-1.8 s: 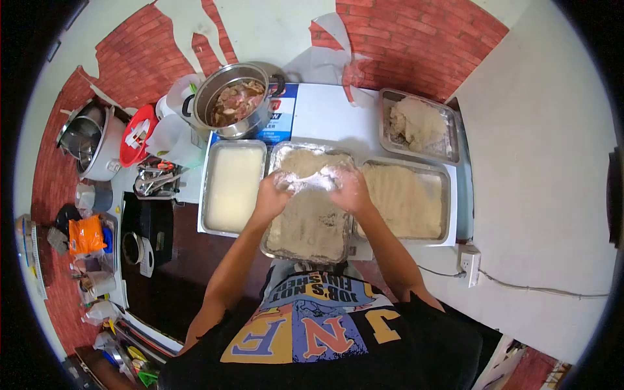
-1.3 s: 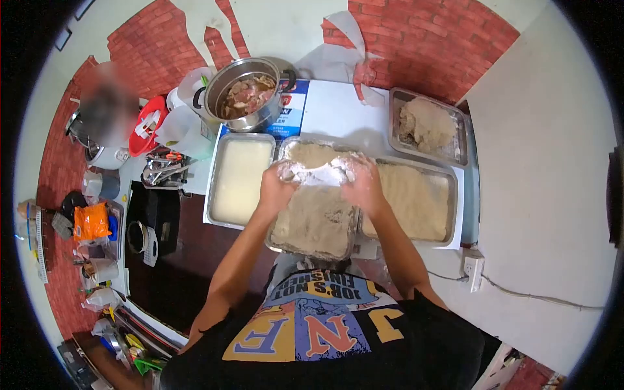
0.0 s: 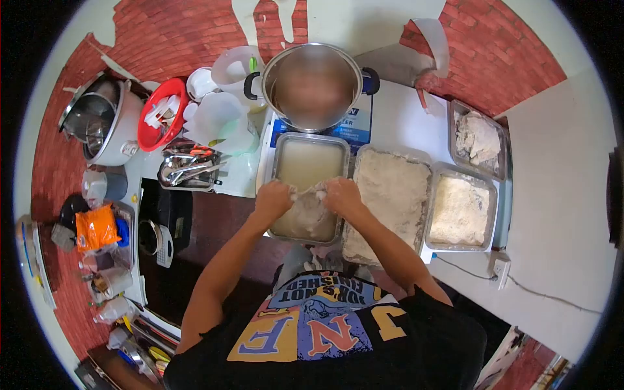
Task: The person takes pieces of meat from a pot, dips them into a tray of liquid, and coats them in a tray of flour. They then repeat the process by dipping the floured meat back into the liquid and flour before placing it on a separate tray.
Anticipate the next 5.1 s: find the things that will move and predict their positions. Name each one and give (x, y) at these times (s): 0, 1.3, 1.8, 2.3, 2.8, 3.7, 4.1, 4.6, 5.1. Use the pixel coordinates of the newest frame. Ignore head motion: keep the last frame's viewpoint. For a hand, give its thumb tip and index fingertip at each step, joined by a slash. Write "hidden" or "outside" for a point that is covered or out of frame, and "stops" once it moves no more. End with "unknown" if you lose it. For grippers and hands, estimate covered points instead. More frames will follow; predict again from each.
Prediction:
flat coated slice of meat: (308, 208) (306, 158) (308, 174) (342, 181) (477, 202) (459, 210) (468, 212) (455, 207) (473, 211)
left hand: (291, 197)/(289, 193) (290, 160)/(286, 148) (284, 171)/(284, 161) (316, 173)/(316, 166) (465, 189)/(466, 179) (443, 226)/(442, 212) (457, 208)/(451, 200) (449, 188)/(442, 177) (474, 202)/(469, 193)
right hand: (325, 197)/(328, 191) (336, 165)/(335, 153) (328, 180)/(330, 166) (360, 186)/(365, 175) (490, 215)/(497, 199) (468, 220)/(473, 204) (481, 212)/(479, 203) (473, 198)/(474, 194) (480, 203)/(478, 193)

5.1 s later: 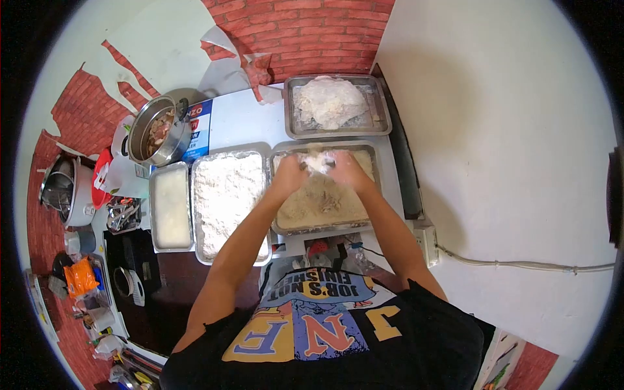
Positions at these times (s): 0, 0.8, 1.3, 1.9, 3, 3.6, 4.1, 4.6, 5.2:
flat coated slice of meat: (319, 180) (316, 192) (320, 187) (320, 183) (323, 166) (321, 175) (302, 182) (293, 188) (293, 186)
left hand: (309, 170)/(304, 162) (307, 214)/(301, 205) (318, 193)/(312, 181) (315, 209)/(309, 201) (320, 172)/(317, 154) (317, 175)/(313, 156) (287, 179)/(278, 162) (280, 187)/(270, 171) (280, 187)/(271, 171)
right hand: (323, 168)/(322, 158) (325, 212)/(331, 203) (324, 188)/(321, 175) (325, 205)/(328, 185) (324, 159)/(327, 141) (324, 164)/(326, 148) (303, 184)/(303, 163) (301, 183)/(297, 165) (297, 186)/(294, 169)

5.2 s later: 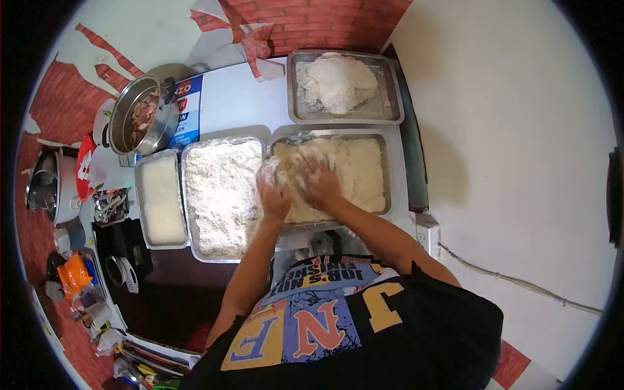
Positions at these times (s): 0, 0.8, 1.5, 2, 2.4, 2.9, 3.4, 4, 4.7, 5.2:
flat coated slice of meat: (298, 179) (331, 158) (332, 164) (331, 167) (332, 162) (331, 166) (319, 170) stops
left hand: (284, 181)/(274, 163) (324, 150)/(326, 134) (323, 153)/(327, 134) (320, 152)/(325, 134) (321, 143)/(326, 129) (316, 153)/(319, 136) (308, 165)/(304, 151) (309, 158)/(309, 142) (312, 162)/(305, 149) (309, 162)/(304, 145)
right hand: (302, 179)/(299, 159) (332, 150)/(332, 134) (340, 149)/(336, 137) (340, 154)/(334, 137) (344, 149)/(338, 131) (343, 151)/(341, 132) (326, 164)/(323, 145) (318, 169)/(317, 151) (323, 166)/(318, 147) (322, 160)/(318, 145)

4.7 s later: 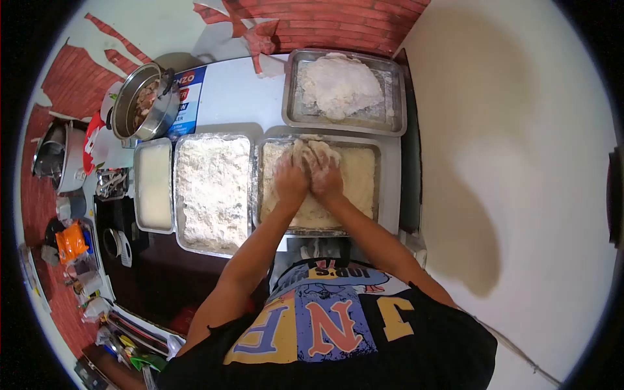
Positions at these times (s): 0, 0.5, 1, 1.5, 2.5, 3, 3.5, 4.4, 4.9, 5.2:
left hand: (300, 167)/(295, 153) (297, 166)/(294, 148) (297, 166)/(296, 147) (297, 157)/(295, 141) (293, 168)/(290, 149) (309, 180)/(309, 164) (309, 183)/(307, 167) (308, 174)/(311, 155) (309, 176)/(308, 154) (308, 173)/(307, 151)
right hand: (311, 172)/(307, 152) (310, 166)/(308, 149) (313, 159)/(310, 144) (299, 153)/(295, 136) (307, 178)/(309, 160) (324, 175)/(323, 154) (320, 191)/(318, 170) (338, 159)/(339, 138) (336, 157)/(336, 133) (336, 154)/(336, 131)

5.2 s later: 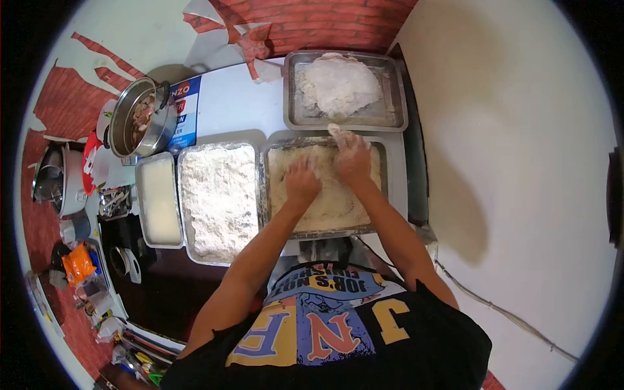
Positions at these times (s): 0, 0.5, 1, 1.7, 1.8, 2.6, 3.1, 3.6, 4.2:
flat coated slice of meat: (326, 183) (330, 187) (328, 188) (322, 184) (322, 182) (316, 185) (319, 183) (320, 180) (309, 188)
left hand: (315, 176)/(312, 153) (313, 186)/(310, 164) (302, 198)/(290, 177) (311, 196)/(306, 172) (317, 176)/(314, 151) (311, 170)/(311, 152) (306, 164)/(309, 148) (300, 167)/(304, 146) (301, 181)/(300, 166)
right hand: (341, 154)/(340, 131) (355, 178)/(360, 163) (352, 175)/(358, 162) (331, 174)/(331, 155) (327, 166)/(330, 146) (323, 182)/(328, 160) (333, 176)/(332, 153) (335, 167)/(328, 150) (316, 187)/(312, 168)

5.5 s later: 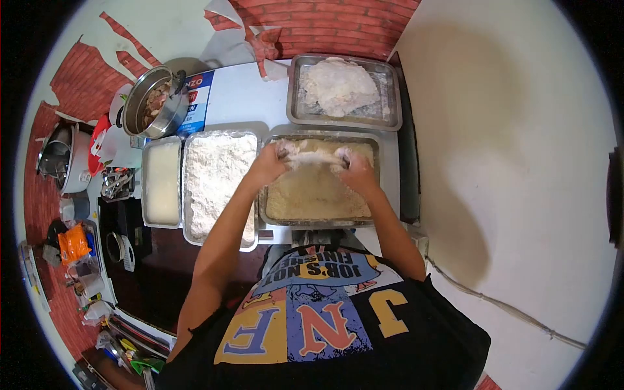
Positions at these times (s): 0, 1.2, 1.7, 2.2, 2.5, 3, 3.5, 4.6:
flat coated slice of meat: (314, 168) (313, 187) (317, 190) (316, 187) (320, 185) (320, 184) (320, 171) (320, 152)
left hand: (290, 167)/(292, 150) (296, 200)/(299, 177) (298, 195)/(297, 175) (300, 198)/(297, 179) (305, 166)/(293, 147) (309, 176)/(305, 165) (298, 174)/(296, 159) (296, 153)/(293, 134)
right hand: (334, 169)/(339, 153) (328, 191)/(326, 175) (331, 207)/(333, 194) (328, 192)/(330, 174) (338, 164)/(352, 151) (339, 177)/(343, 161) (343, 170)/(344, 158) (352, 156)/(353, 138)

